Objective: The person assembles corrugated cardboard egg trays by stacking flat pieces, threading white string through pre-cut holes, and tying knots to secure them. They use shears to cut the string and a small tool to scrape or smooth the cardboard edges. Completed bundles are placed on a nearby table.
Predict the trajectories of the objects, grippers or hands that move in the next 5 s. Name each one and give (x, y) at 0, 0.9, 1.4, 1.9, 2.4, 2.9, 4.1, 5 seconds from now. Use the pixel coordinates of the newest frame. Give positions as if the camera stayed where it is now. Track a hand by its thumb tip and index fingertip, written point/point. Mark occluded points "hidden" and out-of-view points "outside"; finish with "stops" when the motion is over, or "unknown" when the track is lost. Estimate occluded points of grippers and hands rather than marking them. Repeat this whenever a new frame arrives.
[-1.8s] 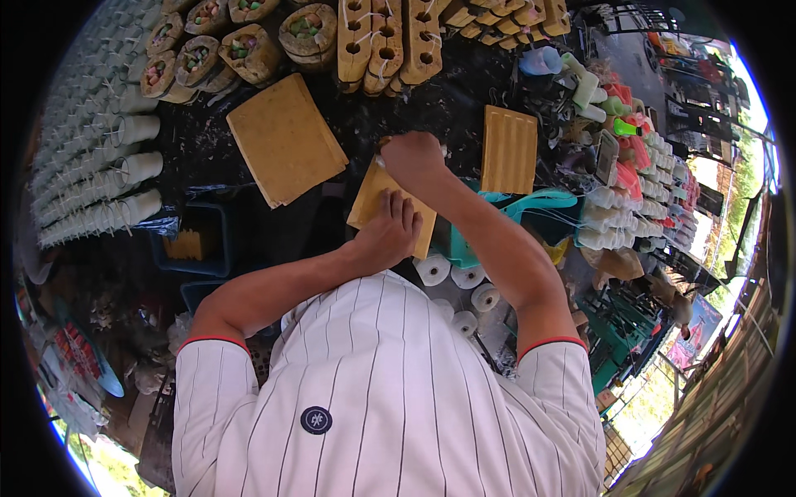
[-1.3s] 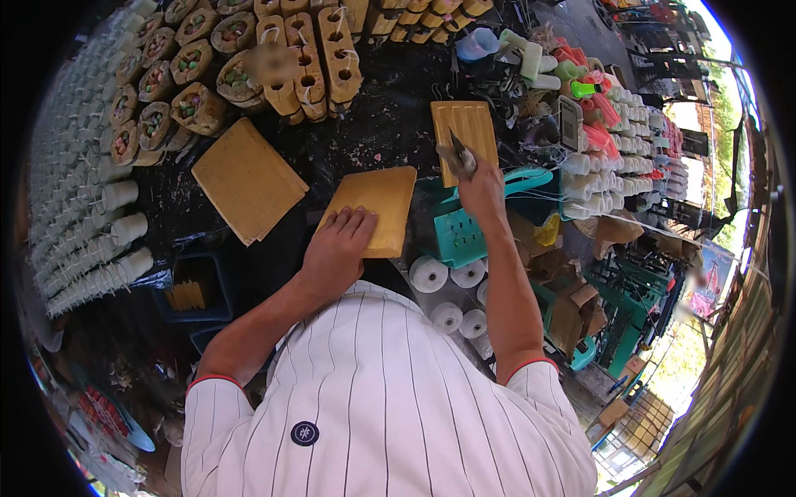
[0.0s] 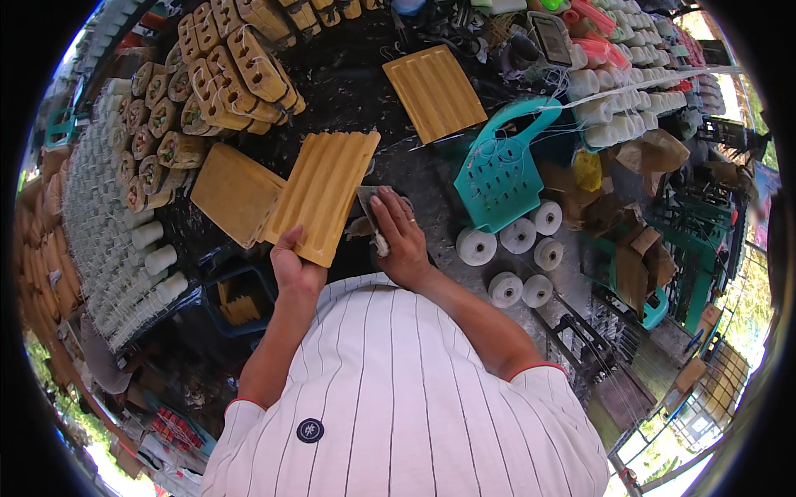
yellow grooved mold half: (321, 195) (271, 256) (298, 217) (364, 138) (367, 127) (366, 114) stops
small metal scraper: (372, 214) (336, 177) hidden hidden hidden hidden hidden hidden
white string: hidden hidden hidden hidden (522, 133) (537, 146) (578, 185) (461, 272)
left hand: (299, 228)/(301, 206) (259, 300)/(257, 274) (269, 251)/(270, 218) (350, 104)/(346, 100) (350, 98)/(343, 79) (383, 178)/(377, 160) (572, 138)/(586, 130) (522, 296)/(546, 294)
right hand: (382, 230)/(376, 194) (336, 202)/(339, 169) (389, 152)/(377, 153) (387, 169)/(384, 163) (530, 121)/(526, 122) (565, 137)/(564, 138) (575, 207)/(571, 207) (442, 345)/(439, 341)

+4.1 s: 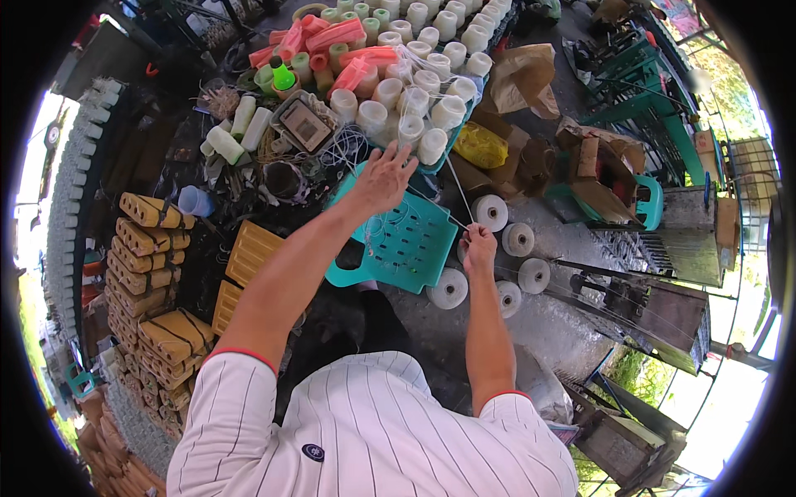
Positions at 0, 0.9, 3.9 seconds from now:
white string: (460, 199) (418, 346) (234, 311)
left hand: (402, 182)/(410, 159) (455, 358)/(478, 341) unknown
right hand: (472, 222)/(469, 224) (439, 412)/(435, 409) (330, 290)/(331, 297)

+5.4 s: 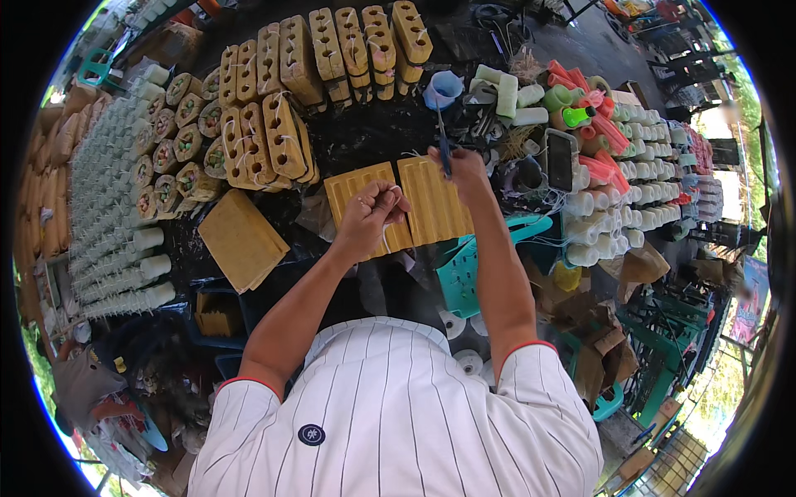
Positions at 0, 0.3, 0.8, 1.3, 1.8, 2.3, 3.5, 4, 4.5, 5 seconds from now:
dark-handled scissors: (443, 143) (434, 251) (427, 245) (434, 240) (435, 240) (482, 191) hidden hidden hidden hidden
white string: (388, 205) (417, 253) (409, 253) (421, 254) (423, 252) (407, 232) (399, 190) (430, 217) (459, 242) (445, 207)
white string: hidden hidden hidden hidden hidden hidden (265, 74) (288, 76) (359, 118) (359, 118)
left hand: (392, 191)/(400, 195) (404, 186)/(405, 189) (402, 194)/(400, 192) (412, 200)/(412, 201) (416, 205)/(418, 202) (407, 214)/(410, 216) (236, 50)/(234, 54) (282, 110)/(279, 89) (439, 235)/(450, 221) (445, 201)/(452, 201)
right hand: (434, 156)/(439, 164) (477, 276)/(421, 281) (471, 267)/(414, 278) (475, 265)/(418, 274) (477, 266)/(415, 267) (477, 209)/(455, 209) (493, 304)/(488, 301) (483, 384)/(483, 384) (494, 248)/(485, 244) (455, 215)/(465, 202)

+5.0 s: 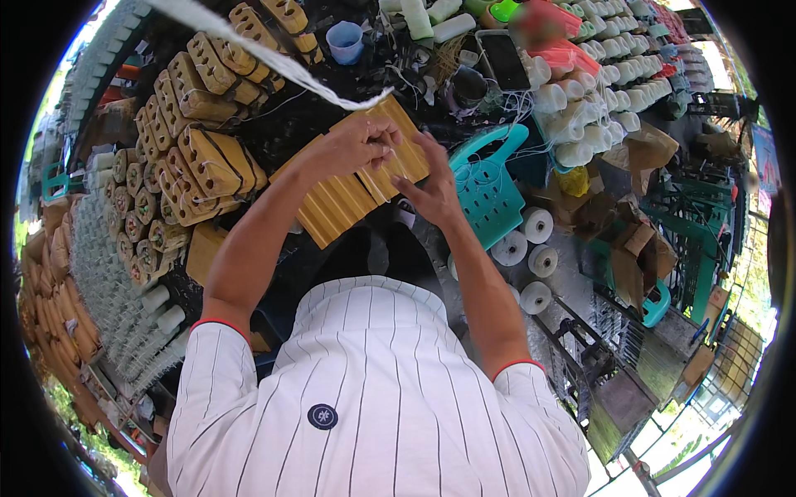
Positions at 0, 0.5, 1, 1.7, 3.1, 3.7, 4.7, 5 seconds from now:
white string: (388, 155) (389, 119) (401, 140) (402, 145) hidden hidden (399, 140) (399, 140)
white string: (276, 106) (276, 106) (276, 106) (276, 106) (276, 106) (251, 127) (388, 170) (385, 169)
left hand: (385, 149)/(393, 145) (372, 94)/(381, 95) (363, 93)/(371, 91) (364, 100)/(371, 97) (333, 206)/(329, 194) (273, 182)/(248, 151) (329, 124)/(333, 123) (346, 134)/(346, 131)
right hand: (407, 159)/(414, 141) (396, 127)/(383, 134) (429, 171)/(423, 185) (425, 198)/(434, 195) (328, 131)/(330, 122) (288, 145)/(288, 143) (429, 233)/(424, 239) (411, 216)/(406, 219)

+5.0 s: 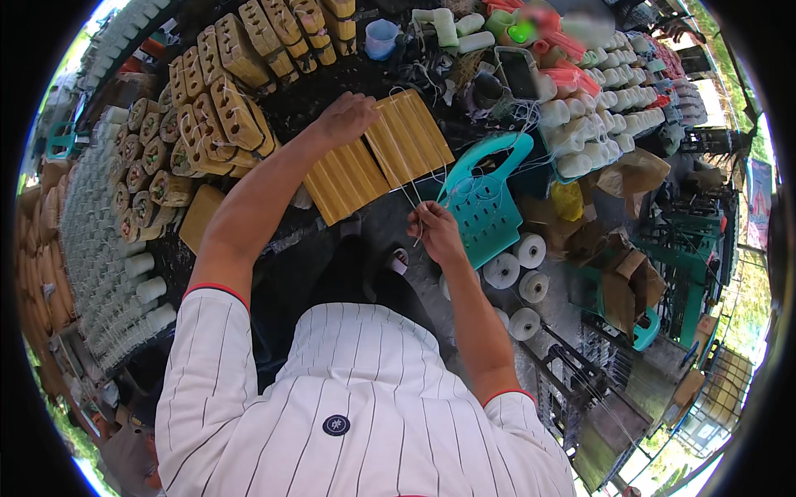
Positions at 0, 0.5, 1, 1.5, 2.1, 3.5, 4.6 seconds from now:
yellow grooved mold half: (345, 178) (345, 178) (345, 178) (345, 178) (345, 178) (402, 145) (360, 178)
yellow grooved mold half: (407, 137) (407, 137) (407, 137) (407, 137) (407, 137) (403, 149) (360, 177)
white string: (423, 130) (423, 130) (423, 130) (423, 130) (423, 130) (396, 90) (372, 115)
white string: (398, 162) (393, 153) (388, 150) (390, 147) (389, 144) (369, 100) (333, 124)
left hand: (369, 118)/(369, 116) (368, 108)/(374, 104) (356, 102)/(364, 97) (364, 111)/(361, 103) (358, 109)/(349, 94) (382, 170)/(383, 173) (347, 201)/(335, 184)
right hand: (421, 204)/(415, 208) (420, 194)/(419, 197) (417, 201)/(424, 198) (405, 197)/(409, 195) (416, 201)/(427, 190) (431, 129)/(431, 126) (384, 176)/(386, 169)

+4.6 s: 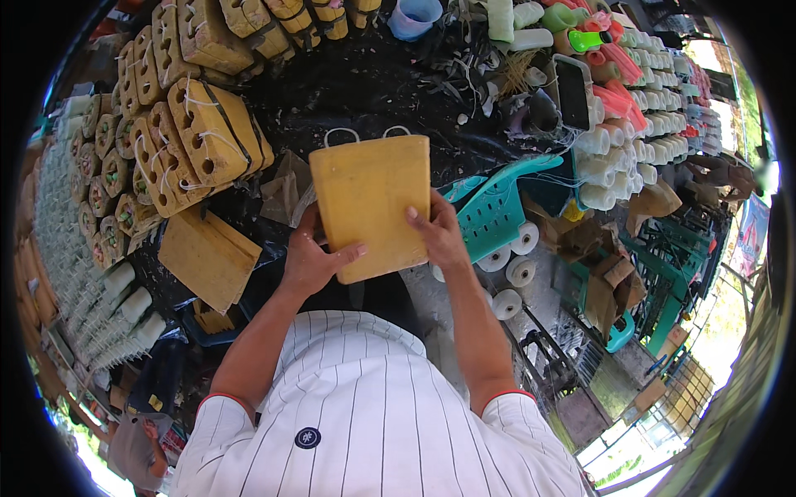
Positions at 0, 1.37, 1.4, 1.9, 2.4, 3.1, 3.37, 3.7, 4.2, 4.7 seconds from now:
yellow grooved mold half: (373, 207) (300, 215) (302, 215) (378, 182) (386, 179) (353, 160) (330, 159) (367, 190) (359, 209) (354, 169)
yellow grooved mold half: (374, 211) (323, 220) (323, 221) (374, 169) (383, 167) (373, 161) (346, 147) (377, 179) (357, 194) (351, 154)
white string: (396, 129) (320, 160) (320, 159) (427, 141) (397, 118) (352, 89) hidden hidden hidden hidden
dark rubber band: hidden (422, 164) (422, 160) (426, 135) (466, 150) (352, 146) (318, 133) hidden hidden hidden
left hand: (358, 241)/(341, 214) (297, 269)/(279, 243) (298, 271)/(279, 244) (341, 215)/(342, 178) (351, 217)/(354, 180) (365, 203)/(335, 180) (369, 188)/(338, 176) (363, 182)/(367, 165) (336, 217)/(338, 198) (337, 193)/(328, 167)
right hand: (403, 210)/(402, 190) (409, 155)/(400, 154) (411, 158)/(397, 160) (419, 129)/(418, 148) (440, 148)/(447, 160) (355, 261)/(374, 199) (357, 223)/(375, 167) (401, 220)/(394, 170) (395, 96)/(391, 81) (431, 127)/(433, 122)

